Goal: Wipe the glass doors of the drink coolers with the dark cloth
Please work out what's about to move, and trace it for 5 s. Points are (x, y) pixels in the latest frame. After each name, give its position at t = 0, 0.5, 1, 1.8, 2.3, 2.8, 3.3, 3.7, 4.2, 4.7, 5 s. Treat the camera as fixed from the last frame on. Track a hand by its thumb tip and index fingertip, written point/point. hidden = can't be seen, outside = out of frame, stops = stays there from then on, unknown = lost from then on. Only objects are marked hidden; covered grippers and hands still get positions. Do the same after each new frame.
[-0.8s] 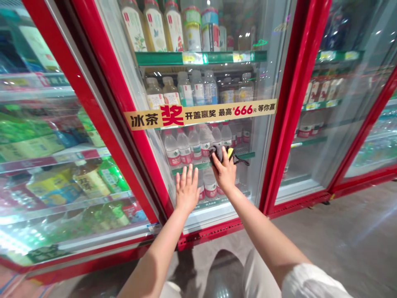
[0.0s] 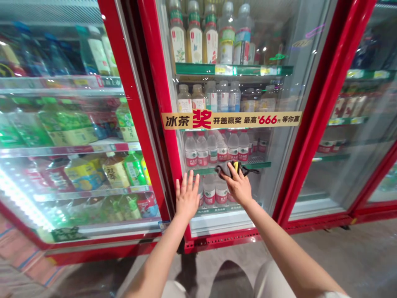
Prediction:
dark gray and yellow cloth: (231, 170) (218, 167) (199, 173) (177, 133) (187, 176) (189, 180) (178, 129) (170, 85) (172, 89) (180, 138) (186, 171)
left hand: (199, 195)/(199, 175) (188, 199)/(187, 179) (181, 203)/(179, 184) (180, 189)/(174, 170) (178, 202)/(169, 185) (180, 205)/(176, 189) (167, 160)/(163, 139) (157, 120)/(157, 90) (157, 124)/(161, 96) (164, 166)/(170, 146) (169, 198)/(175, 180)
right hand: (227, 180)/(218, 172) (214, 179)/(203, 171) (197, 184)/(182, 178) (175, 152)/(161, 147) (186, 190)/(176, 187) (187, 194)/(182, 193) (179, 146)/(168, 143) (169, 101)/(157, 95) (173, 108)/(162, 103) (183, 153)/(171, 150) (187, 184)/(176, 183)

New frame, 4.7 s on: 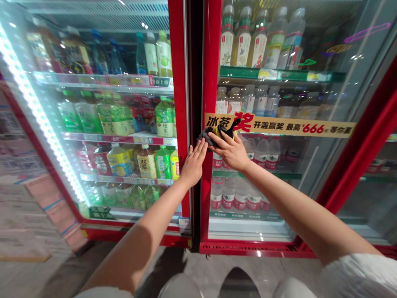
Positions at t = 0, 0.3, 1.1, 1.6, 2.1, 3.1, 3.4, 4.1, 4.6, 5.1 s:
dark gray and yellow cloth: (216, 136) (215, 169) (219, 136) (226, 138) (255, 136) (293, 139) (287, 145) (316, 136) (331, 139) (331, 139)
left hand: (198, 162)/(207, 143) (196, 193)/(205, 176) (207, 172)/(211, 153) (211, 171)/(213, 152) (224, 170)/(223, 150) (236, 171)/(237, 150) unknown
right hand: (218, 151)/(207, 147) (215, 183)/(205, 179) (223, 151)/(212, 145) (227, 153)/(215, 144) (250, 151)/(244, 139) (282, 153)/(283, 138) (281, 157)/(278, 144) (306, 151)/(312, 134) (318, 148)/(326, 133) (333, 150)/(325, 139)

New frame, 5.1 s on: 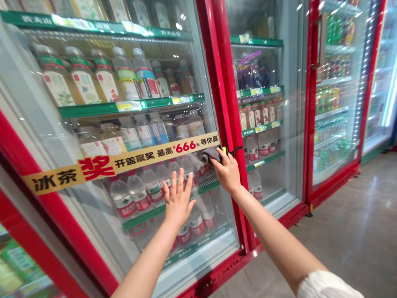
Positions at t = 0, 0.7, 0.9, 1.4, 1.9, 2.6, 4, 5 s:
dark gray and yellow cloth: (215, 155) (223, 129) (218, 109) (211, 73) (215, 91) (230, 165) (212, 146) (197, 138)
left hand: (193, 199)/(192, 174) (197, 189)/(195, 168) (195, 179)/(192, 156) (193, 156)/(185, 126) (195, 157)/(189, 130) (203, 193)/(203, 168) (177, 186)/(172, 159) (166, 186)/(158, 159)
right hand: (220, 164)/(211, 156) (224, 140)/(215, 130) (221, 121)/(211, 110) (213, 86)/(201, 75) (216, 104)/(205, 91) (232, 176)/(223, 166) (210, 154)/(207, 139) (194, 148)/(187, 138)

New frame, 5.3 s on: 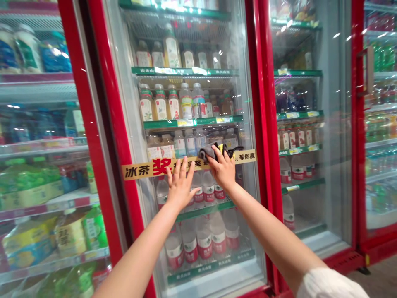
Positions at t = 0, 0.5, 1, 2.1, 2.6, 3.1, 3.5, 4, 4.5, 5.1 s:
dark gray and yellow cloth: (215, 153) (209, 155) (193, 157) (175, 169) (155, 161) (137, 154) (131, 154) (140, 154) (148, 141) (190, 133)
left hand: (197, 188)/(193, 163) (191, 191)/(187, 166) (177, 194)/(170, 169) (157, 204)/(150, 180) (150, 209)/(152, 191) (148, 210)/(148, 189) (150, 209)/(147, 185) (148, 209)/(149, 192) (150, 200)/(145, 179) (166, 177)/(157, 155)
right hand: (214, 162)/(208, 153) (207, 164)/(199, 155) (192, 167)/(184, 159) (174, 179)/(164, 172) (148, 173)/(141, 168) (134, 166)/(123, 162) (120, 167)/(116, 162) (136, 164)/(126, 157) (147, 154)/(137, 147) (187, 145)/(180, 133)

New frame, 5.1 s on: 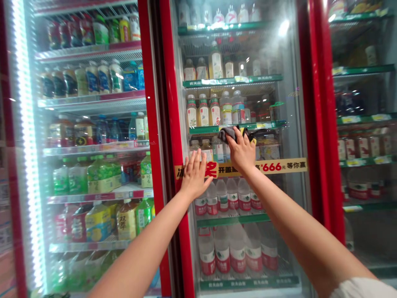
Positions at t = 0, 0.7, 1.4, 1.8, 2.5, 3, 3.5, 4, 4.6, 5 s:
dark gray and yellow cloth: (235, 135) (255, 147) (265, 128) (274, 135) (298, 127) (290, 109) (267, 115) (255, 122) (233, 138) (207, 136)
left hand: (211, 176)/(205, 154) (233, 175)/(229, 153) (250, 171)/(248, 148) (257, 170)/(254, 147) (257, 170)/(254, 147) unknown
right hand: (232, 146)/(225, 135) (252, 157)/(244, 143) (262, 140)/(254, 129) (273, 147)/(263, 134) (291, 141)/(290, 122) (281, 120)/(280, 109) (266, 126)/(259, 117) (251, 133)/(245, 124) (226, 144)/(221, 140) (206, 146)/(192, 138)

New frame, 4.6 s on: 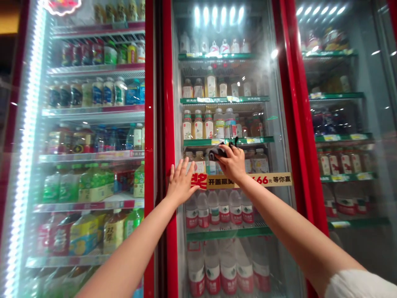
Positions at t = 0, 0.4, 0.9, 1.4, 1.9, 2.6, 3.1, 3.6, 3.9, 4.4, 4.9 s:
dark gray and yellow cloth: (224, 152) (199, 150) (185, 157) (180, 159) (186, 151) (221, 150) (227, 142) (254, 141) (267, 139) (276, 124) (258, 138)
left hand: (197, 185)/(194, 163) (186, 190)/(186, 169) (175, 200)/(179, 184) (174, 202)/(176, 186) (174, 194)/(176, 176) (198, 178)/(196, 160) (209, 162)/(207, 142) (230, 156)/(237, 136) (230, 154)/(244, 134) (237, 149)/(246, 133) (233, 153)/(240, 140)
right hand: (217, 158)/(213, 154) (198, 159)/(186, 151) (182, 165)/(170, 159) (176, 169)/(164, 164) (183, 158)/(173, 148) (214, 156)/(207, 142) (225, 150)/(216, 141) (254, 153)/(245, 140) (265, 150)/(256, 137) (272, 135)/(269, 119) (264, 147)/(252, 137)

